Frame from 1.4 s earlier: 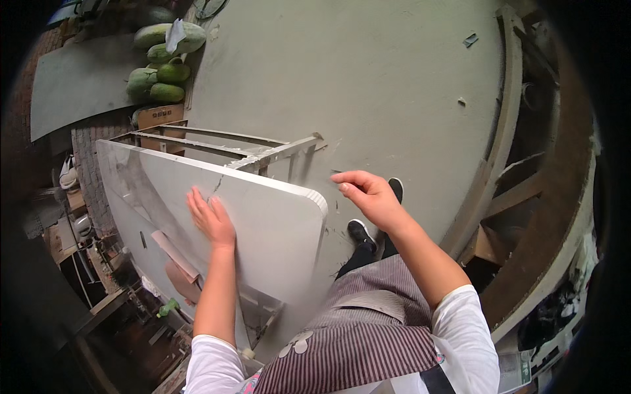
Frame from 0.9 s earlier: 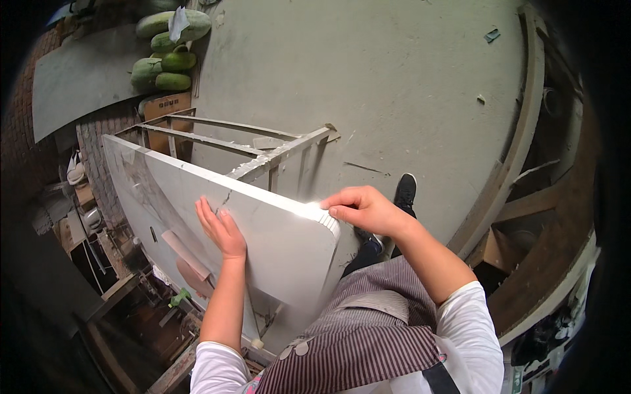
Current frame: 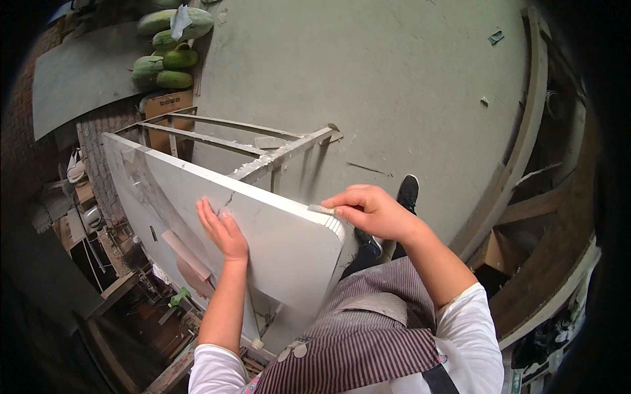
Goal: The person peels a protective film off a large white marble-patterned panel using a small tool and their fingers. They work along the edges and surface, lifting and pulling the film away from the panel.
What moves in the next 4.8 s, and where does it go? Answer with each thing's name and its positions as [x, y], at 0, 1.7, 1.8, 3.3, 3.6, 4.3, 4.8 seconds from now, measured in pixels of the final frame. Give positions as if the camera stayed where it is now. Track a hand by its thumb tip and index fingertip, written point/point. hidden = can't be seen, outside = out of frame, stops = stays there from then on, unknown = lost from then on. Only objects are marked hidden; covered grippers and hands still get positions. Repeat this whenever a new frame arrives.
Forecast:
small metal blade: [320, 209] [325, 222] [323, 225] [320, 225] [332, 215] [327, 216] [336, 223]
right hand: [335, 213]/[322, 206] [345, 231]/[331, 218] [346, 229]/[332, 216] [339, 240]/[325, 226] [345, 229]/[336, 212] [343, 233]/[333, 217] [348, 245]/[344, 230]

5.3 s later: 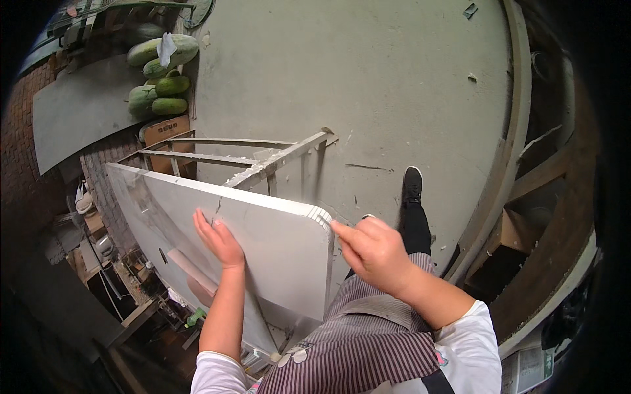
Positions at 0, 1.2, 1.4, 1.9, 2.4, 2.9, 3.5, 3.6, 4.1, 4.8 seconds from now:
right hand: [348, 237]/[338, 221] [342, 239]/[339, 224] [343, 223]/[337, 208] [345, 229]/[341, 215] [340, 240]/[337, 224] [334, 240]/[335, 224] [335, 243]/[339, 225] [335, 245]/[340, 226] [333, 238]/[336, 216] [338, 226]/[341, 205]

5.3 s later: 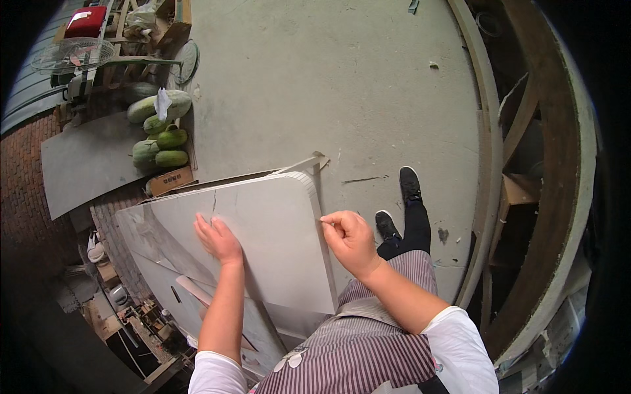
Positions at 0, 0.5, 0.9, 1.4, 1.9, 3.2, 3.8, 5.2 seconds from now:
small metal blade: [317, 220] [310, 201] [305, 198] [310, 215] [321, 259] [306, 214] [308, 181] [318, 196]
right hand: [327, 225]/[328, 217] [325, 208]/[324, 206] [323, 207]/[320, 205] [323, 211]/[321, 210] [332, 255]/[331, 254] [318, 213]/[320, 210] [322, 198]/[315, 183] [318, 209]/[317, 191]

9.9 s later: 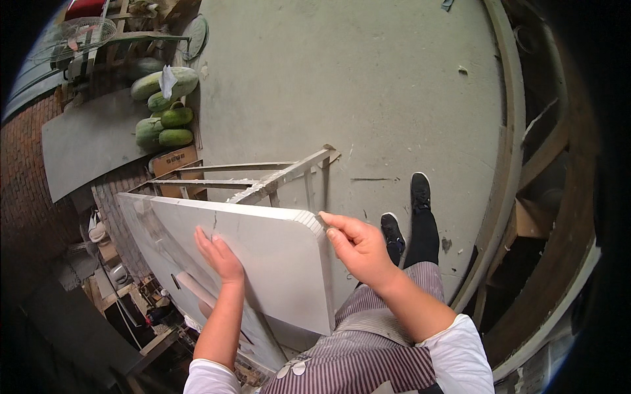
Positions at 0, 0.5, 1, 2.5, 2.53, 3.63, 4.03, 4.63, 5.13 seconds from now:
small metal blade: [321, 221] [321, 222] [318, 235] [323, 228] [323, 228] [327, 215] [316, 214] [328, 224] [335, 223]
right hand: [331, 236]/[324, 219] [331, 235]/[321, 220] [335, 242]/[319, 230] [348, 239]/[329, 222] [346, 240]/[329, 226] [334, 214]/[321, 208] [328, 213]/[313, 209] [344, 247]/[330, 223] [346, 241]/[339, 220]

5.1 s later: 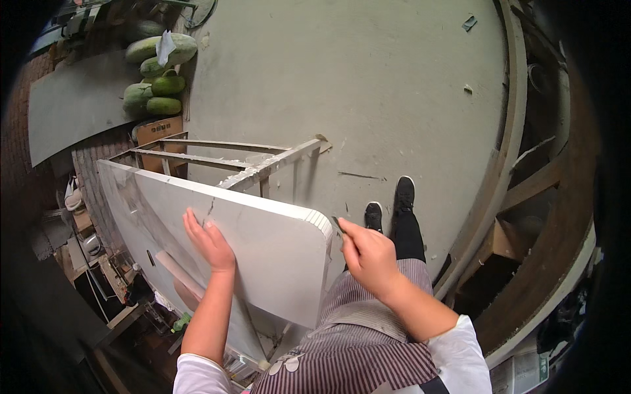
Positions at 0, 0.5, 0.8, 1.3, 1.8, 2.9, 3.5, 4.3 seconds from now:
small metal blade: [337, 223] [346, 226] [335, 218] [323, 223] [312, 237] [309, 273] [311, 270] [313, 302]
left hand: [209, 225]/[189, 211] [204, 218]/[186, 206] [202, 214]/[184, 203] [199, 211]/[181, 200] [198, 209]/[181, 198] [195, 199]/[177, 190] [205, 212]/[196, 199] [308, 314]/[302, 320]
right hand: [345, 241]/[342, 221] [353, 236]/[350, 225] [335, 225]/[333, 217] [324, 232]/[324, 225] [325, 239]/[325, 237] [321, 275]/[322, 274] [321, 271]/[322, 271] [317, 301]/[319, 301]

